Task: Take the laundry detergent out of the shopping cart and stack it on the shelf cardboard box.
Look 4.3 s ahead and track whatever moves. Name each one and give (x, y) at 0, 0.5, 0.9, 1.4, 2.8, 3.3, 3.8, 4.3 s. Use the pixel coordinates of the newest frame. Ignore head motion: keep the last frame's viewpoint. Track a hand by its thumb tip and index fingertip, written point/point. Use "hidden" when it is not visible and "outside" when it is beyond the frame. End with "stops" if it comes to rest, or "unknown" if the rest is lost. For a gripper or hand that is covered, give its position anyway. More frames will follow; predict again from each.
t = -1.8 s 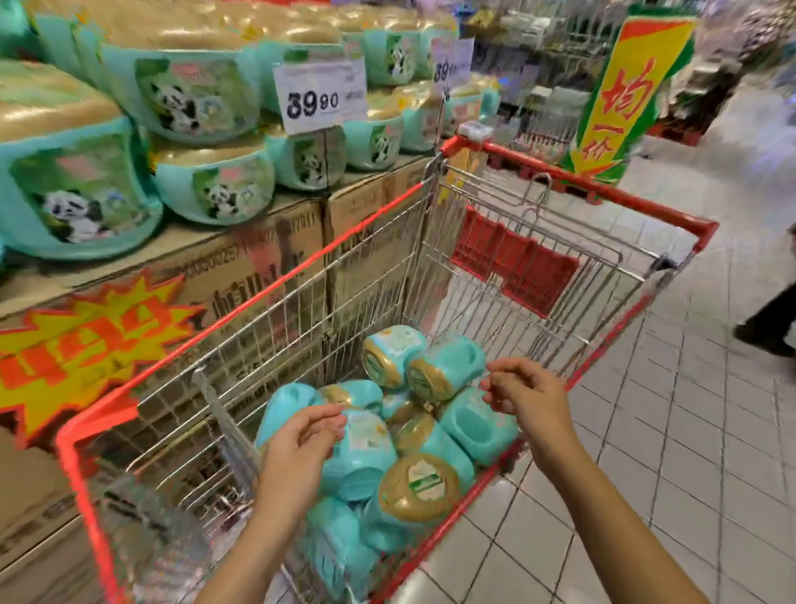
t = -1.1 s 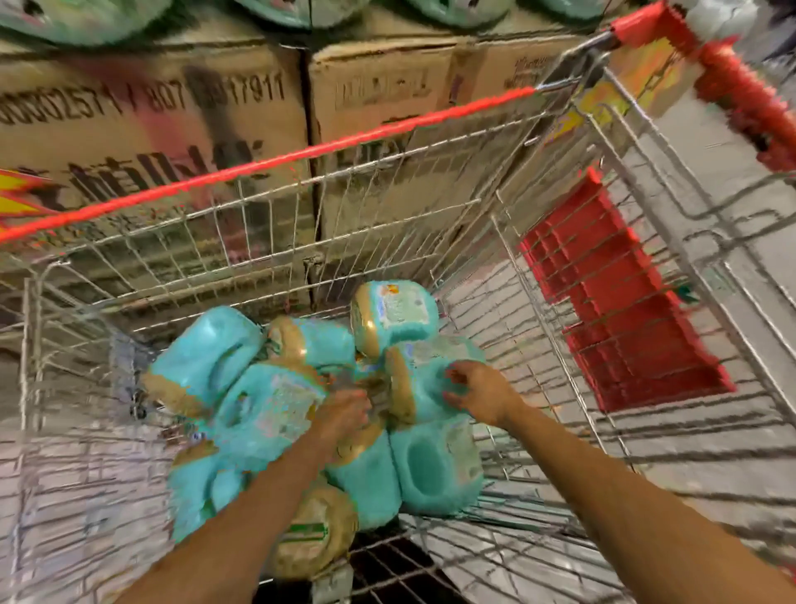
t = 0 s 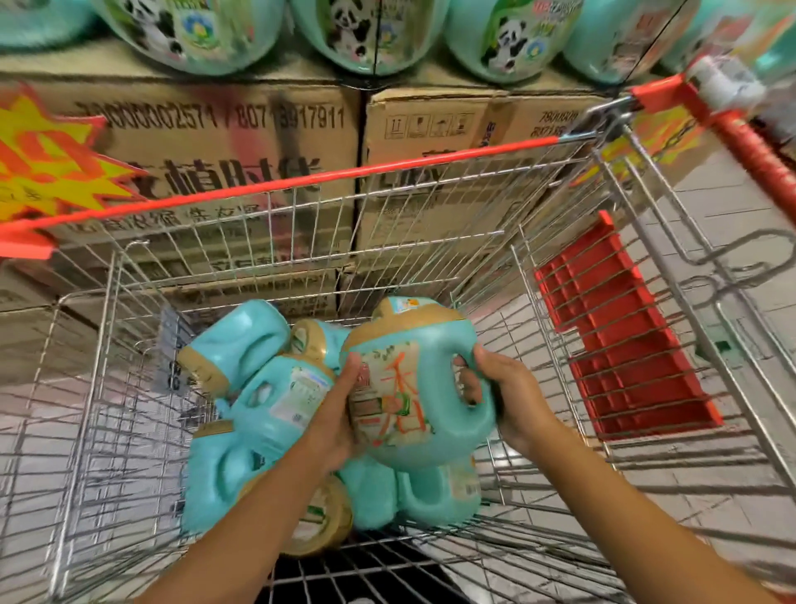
teal detergent jug with gold lid: (417, 389) (253, 433) outside hidden hidden hidden hidden hidden
left hand: (358, 355)/(393, 365) (142, 425)/(185, 411) unknown
right hand: (467, 347)/(458, 371) (309, 346)/(319, 381) outside unknown

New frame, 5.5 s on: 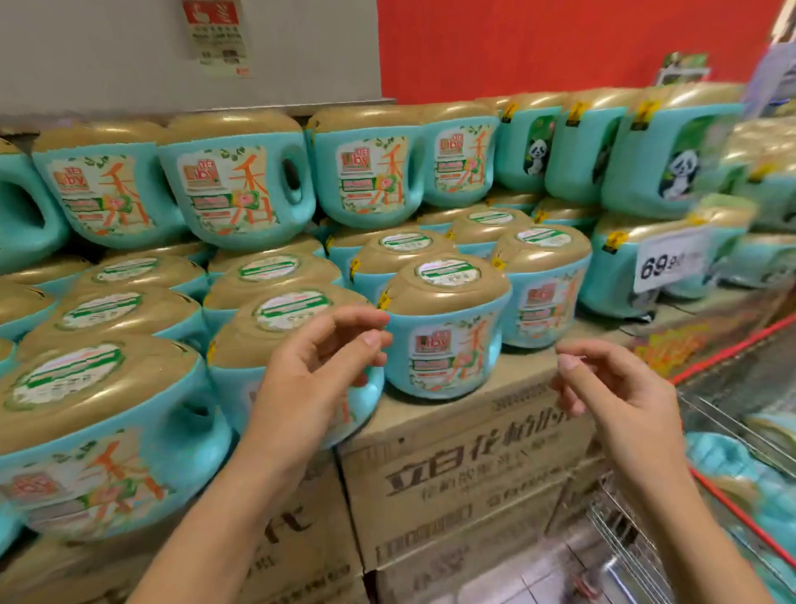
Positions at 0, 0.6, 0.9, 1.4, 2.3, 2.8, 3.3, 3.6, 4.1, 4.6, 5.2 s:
teal detergent jug with gold lid: hidden (791, 444) (791, 444) (791, 444) (791, 444) outside outside outside outside outside outside
left hand: (377, 330)/(387, 316) outside outside outside (794, 480)/outside outside outside outside outside outside unknown
right hand: (558, 361)/(554, 358) outside outside outside outside outside outside outside outside outside outside

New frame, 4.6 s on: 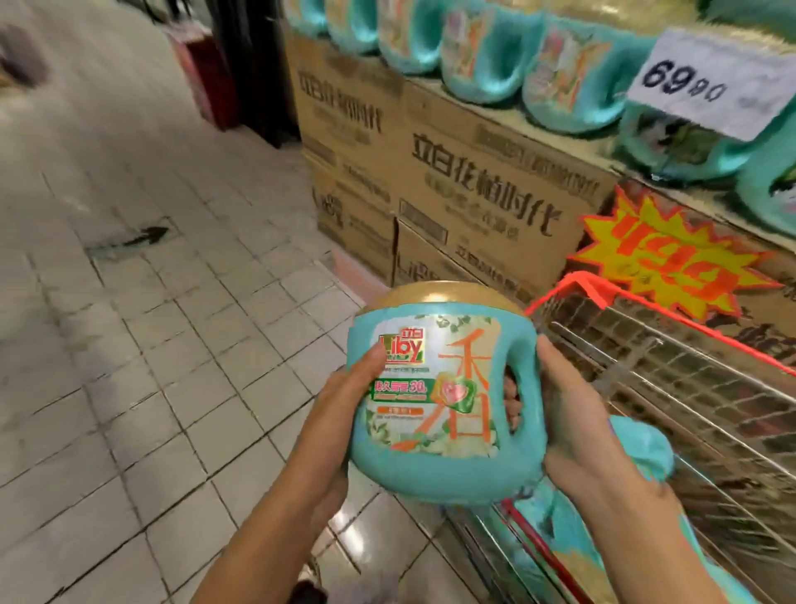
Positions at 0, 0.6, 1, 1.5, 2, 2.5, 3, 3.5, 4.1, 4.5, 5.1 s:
teal detergent jug with gold lid: (448, 391) (286, 192) (302, 29) outside outside outside outside outside outside outside hidden
left hand: (390, 354)/(417, 356) (220, 136)/(248, 150) outside outside outside outside outside outside outside outside (284, 180)/(285, 180)
right hand: (533, 333)/(505, 361) (344, 157)/(329, 173) outside/(336, 8) outside outside outside outside outside outside outside (222, 261)/(225, 259)

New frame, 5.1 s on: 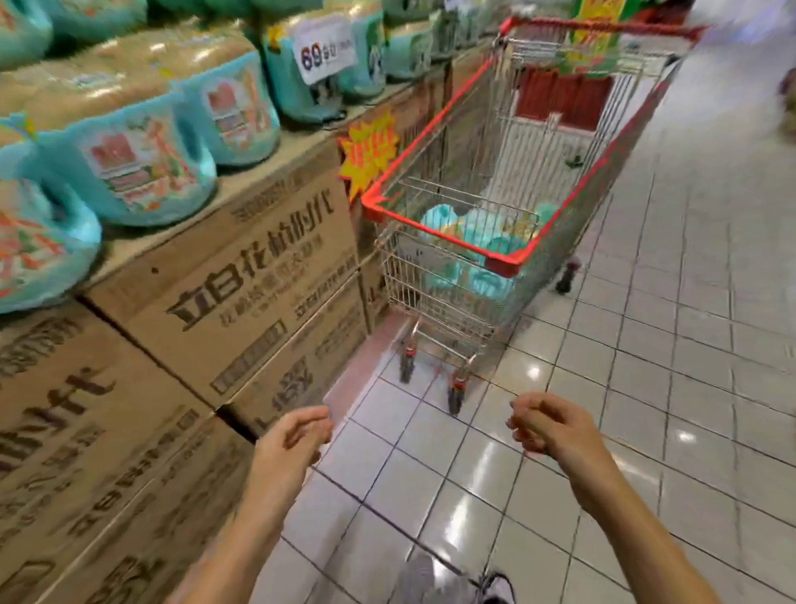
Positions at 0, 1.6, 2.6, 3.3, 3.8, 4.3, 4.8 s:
teal detergent jug with gold lid: hidden (538, 228) (533, 171) (537, 81) (544, 67) (546, 64) (544, 72)
left hand: (336, 420)/(343, 411) (506, 230)/(500, 233) (541, 190)/(517, 185) (526, 72)/(513, 100) (536, 67)/(523, 77) (559, 66)/(506, 98) (534, 82)/(494, 97)
right hand: (521, 411)/(515, 412) (539, 205)/(527, 209) (558, 168)/(523, 171) (537, 81)/(519, 83) (548, 83)/(517, 80) (553, 58)/(524, 62) (557, 81)/(529, 84)

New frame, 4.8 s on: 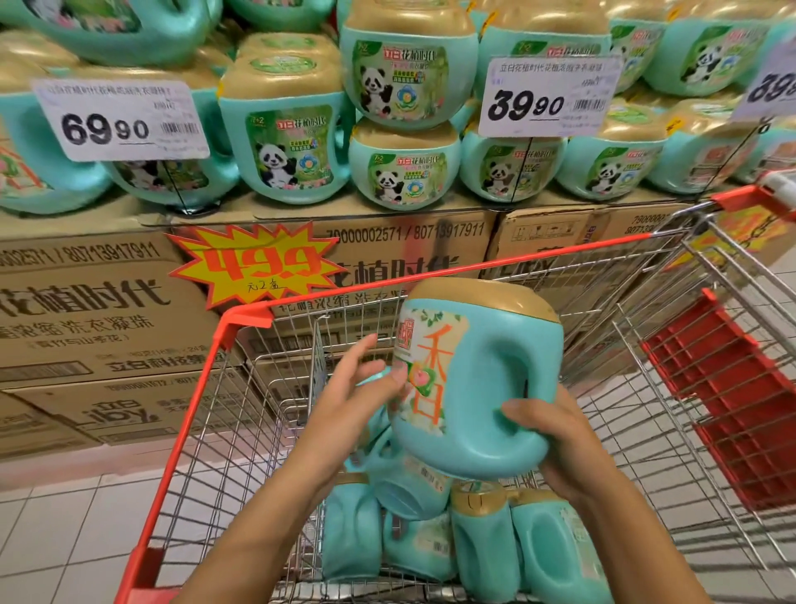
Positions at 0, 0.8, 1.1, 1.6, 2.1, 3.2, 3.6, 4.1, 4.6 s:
teal detergent jug with gold lid: (475, 376) (356, 424) (193, 521) outside outside outside outside outside outside
left hand: (418, 382)/(392, 332) (297, 427)/(303, 390) (116, 542)/(142, 499) outside outside outside outside outside outside
right hand: (503, 415)/(481, 361) (418, 381)/(424, 409) (255, 442)/(293, 468) outside outside outside outside outside outside

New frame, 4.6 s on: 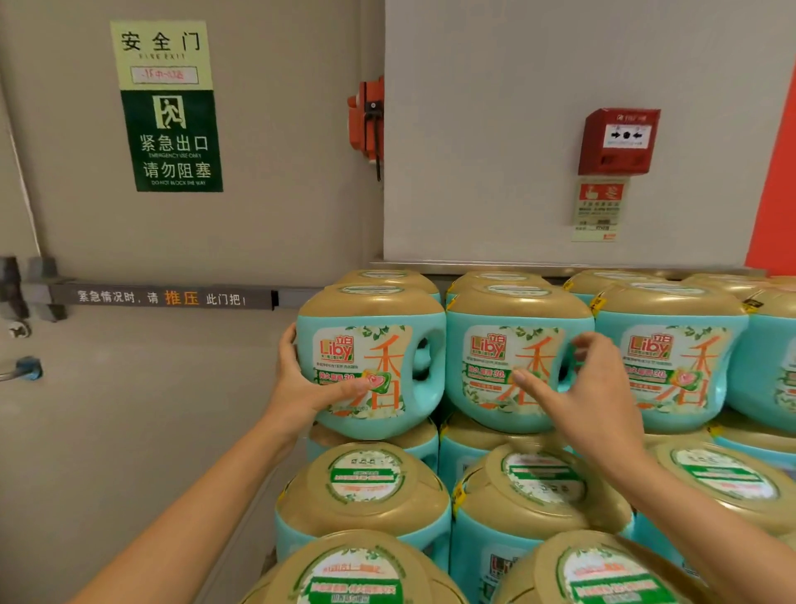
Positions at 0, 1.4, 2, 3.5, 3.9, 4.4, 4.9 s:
teal detergent jug with gold lid: (516, 355) (518, 355) (510, 395) hidden hidden hidden hidden
teal detergent jug with gold lid: (371, 359) (370, 353) (349, 384) hidden hidden hidden hidden
left hand: (367, 398)/(316, 322) (350, 382)/(303, 336) (393, 479)/(409, 455) unknown
right hand: (511, 375)/(563, 344) (512, 391)/(539, 370) (775, 598)/(736, 563) unknown

